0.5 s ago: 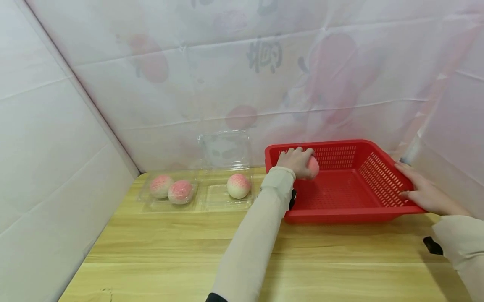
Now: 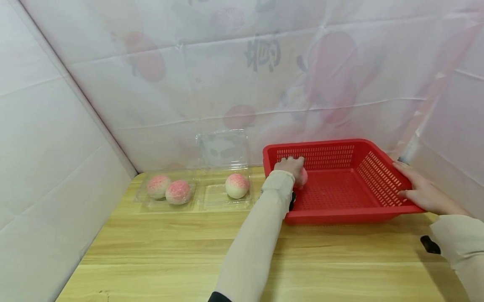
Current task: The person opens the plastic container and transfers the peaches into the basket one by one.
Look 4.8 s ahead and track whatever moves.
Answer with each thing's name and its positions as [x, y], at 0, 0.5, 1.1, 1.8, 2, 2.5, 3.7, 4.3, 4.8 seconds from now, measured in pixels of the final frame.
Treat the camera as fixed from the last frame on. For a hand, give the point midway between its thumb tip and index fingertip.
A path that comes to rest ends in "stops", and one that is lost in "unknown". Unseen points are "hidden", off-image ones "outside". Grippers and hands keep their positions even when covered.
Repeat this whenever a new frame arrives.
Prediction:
left hand: [311, 174] [308, 177] [308, 177] [315, 163] [310, 162] [301, 158] [273, 154] [267, 159] [262, 163]

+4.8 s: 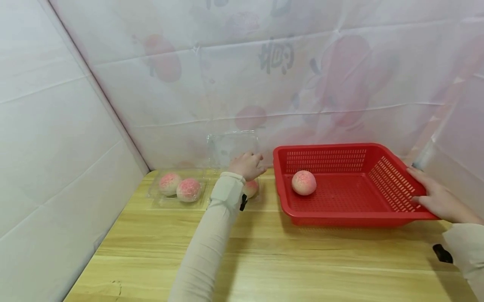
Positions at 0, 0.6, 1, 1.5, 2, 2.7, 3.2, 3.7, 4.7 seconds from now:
left hand: [272, 164] [267, 169] [264, 171] [263, 174] [261, 176] [260, 179] [260, 181] [261, 183] [261, 188]

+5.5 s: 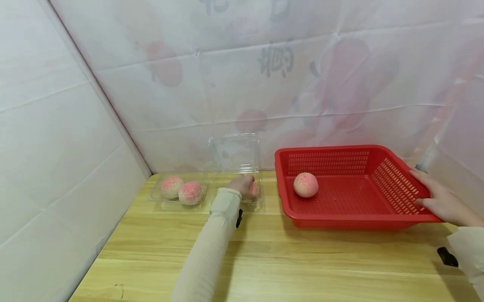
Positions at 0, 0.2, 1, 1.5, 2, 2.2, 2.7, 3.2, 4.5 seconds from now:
pink and cream peach: [249, 190] [249, 190] [248, 184] [249, 183] [251, 178] [251, 176] [256, 171] [258, 169] hidden
clear plastic clamshell container: [237, 175] [237, 175] [237, 180] [238, 182] [240, 191] stops
left hand: [261, 189] [261, 190] [263, 185] [264, 185] [267, 180] [266, 177] [272, 172] [275, 171] unknown

